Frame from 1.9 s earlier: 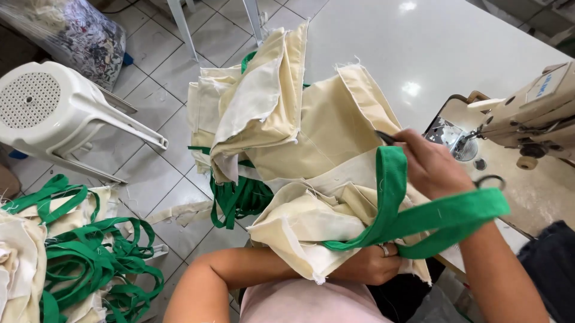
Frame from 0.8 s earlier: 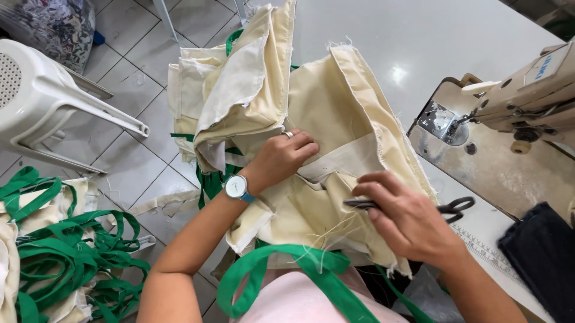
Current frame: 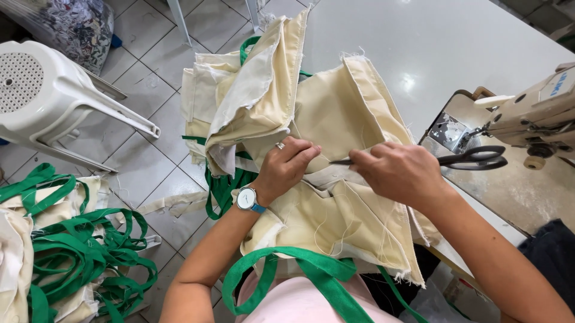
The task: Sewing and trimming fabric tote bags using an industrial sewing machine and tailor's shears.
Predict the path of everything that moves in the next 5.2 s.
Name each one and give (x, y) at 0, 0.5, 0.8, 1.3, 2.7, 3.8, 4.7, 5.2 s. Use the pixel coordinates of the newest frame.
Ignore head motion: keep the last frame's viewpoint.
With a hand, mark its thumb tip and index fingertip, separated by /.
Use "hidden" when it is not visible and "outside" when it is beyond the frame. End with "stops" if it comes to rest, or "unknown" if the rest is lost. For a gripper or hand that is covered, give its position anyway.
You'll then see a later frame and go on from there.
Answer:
black tailor's shears: (424, 161) (367, 129) (375, 134) (412, 150) (463, 227) (564, 257) outside outside
cream tote bag with green handles: (328, 229) (328, 229) (328, 229) (328, 229) (231, 137) (232, 110) stops
cream tote bag with green handles: (259, 94) (259, 94) (259, 94) (212, 119) hidden hidden hidden hidden
cream and white fabric panel: (346, 130) (346, 130) (346, 130) (346, 130) (346, 130) (346, 130) (252, 165) (225, 86)
left hand: (312, 153)/(319, 153) (307, 154)/(310, 152) (303, 158)/(306, 156) (236, 130)/(233, 127) (138, 94)/(139, 92) (258, 95)/(265, 92) (196, 176)/(207, 181) unknown
right hand: (357, 164)/(361, 158) (312, 130)/(315, 126) (321, 125)/(330, 122) (353, 140)/(372, 118) (428, 198)/(438, 189) (549, 218)/(562, 208) (305, 170)/(284, 162) (434, 164)/(448, 147)

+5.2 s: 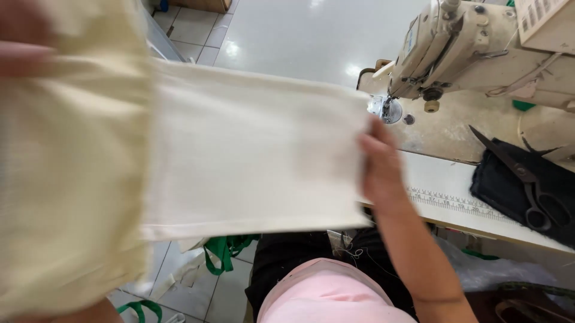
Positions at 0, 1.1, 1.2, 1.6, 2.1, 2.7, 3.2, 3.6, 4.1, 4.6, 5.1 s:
black tailor's shears: (519, 174) (519, 174) (519, 174) (519, 174) (523, 180) (538, 244) (397, 238) (392, 233) (391, 220) (389, 220) (389, 207)
cream and white fabric panel: (148, 161) (291, 144) (292, 143) (291, 141) (284, 146) (290, 141) stops
right hand: (355, 145)/(360, 126) (426, 176)/(417, 170) (414, 186)/(410, 177) (511, 242)/(483, 238) (540, 226)/(547, 208) (501, 309)/(497, 290) (408, 275)/(403, 286) (393, 274)/(397, 285) (393, 256)/(394, 269) (383, 260)/(395, 272) (379, 240)/(395, 254)

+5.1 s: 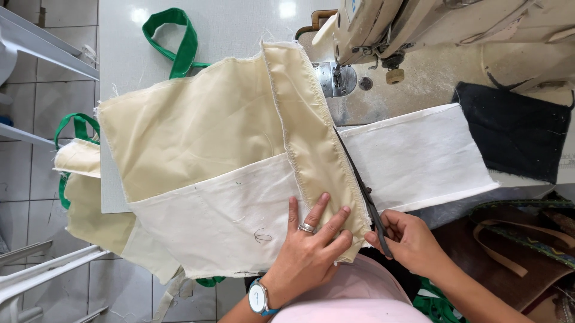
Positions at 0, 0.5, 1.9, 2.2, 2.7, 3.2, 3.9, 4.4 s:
black tailor's shears: (367, 197) (366, 199) (504, 108) (509, 116) stops
cream and white fabric panel: (235, 165) (235, 165) (212, 170) (214, 176) (215, 176) (215, 180) (231, 184) (215, 172)
left hand: (333, 250)/(343, 240) (333, 250)/(341, 240) (317, 147)/(326, 148) (362, 199)/(375, 194) (309, 179)/(312, 151) (310, 178)/(315, 145) (305, 180)/(289, 138) (290, 165)/(286, 126)
right hand: (364, 234)/(384, 244) (370, 235)/(382, 244) (497, 153)/(514, 143) (488, 157)/(482, 148) (461, 147)/(462, 151) (456, 137)/(452, 124) (478, 135)/(478, 134) (335, 190)/(342, 154)

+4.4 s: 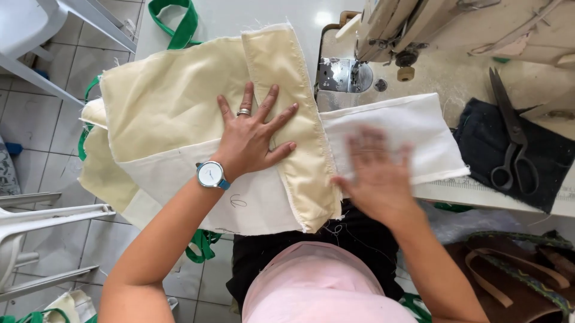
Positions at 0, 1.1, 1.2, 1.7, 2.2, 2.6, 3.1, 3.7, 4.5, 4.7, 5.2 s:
cream and white fabric panel: (225, 139) (216, 148) (217, 150) stops
left hand: (294, 145)/(298, 108) (300, 155)/(308, 141) (294, 157)/(302, 143) (300, 155)/(306, 140) (285, 122)/(295, 111) (303, 152)/(311, 138) (296, 147)/(308, 139) (296, 149)/(306, 140) (293, 147)/(298, 143) stops
right hand: (333, 175)/(346, 144) (406, 193)/(405, 170) (332, 227)/(322, 211) (308, 177)/(304, 149) (303, 177)/(303, 152) (307, 176)/(304, 151) (309, 176)/(308, 148) stops

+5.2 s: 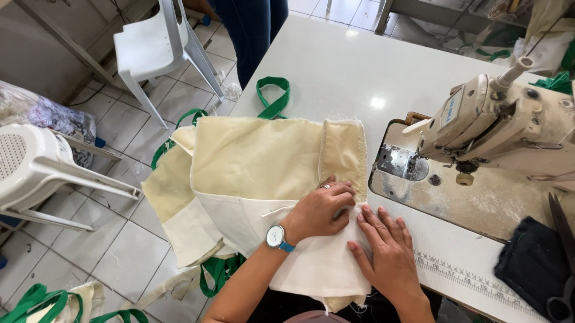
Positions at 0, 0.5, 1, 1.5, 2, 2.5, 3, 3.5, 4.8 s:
cream and white fabric panel: (279, 199) (279, 199) (279, 199) (279, 199) (279, 198) (295, 174) (290, 176) stops
left hand: (346, 209)/(348, 207) (346, 209)/(349, 207) (347, 209)/(351, 206) (270, 181)/(268, 171) (204, 167)/(199, 160) (238, 114)/(220, 88) (388, 223)/(395, 201) (383, 218)/(386, 196) (371, 206)/(371, 199)
right hand: (351, 245)/(360, 216) (352, 244)/(360, 215) (353, 244)/(360, 214) (351, 242)/(360, 216) (350, 240)/(359, 216) (351, 225)/(367, 205) (352, 231)/(372, 211) (348, 231)/(369, 213) (353, 234)/(364, 210)

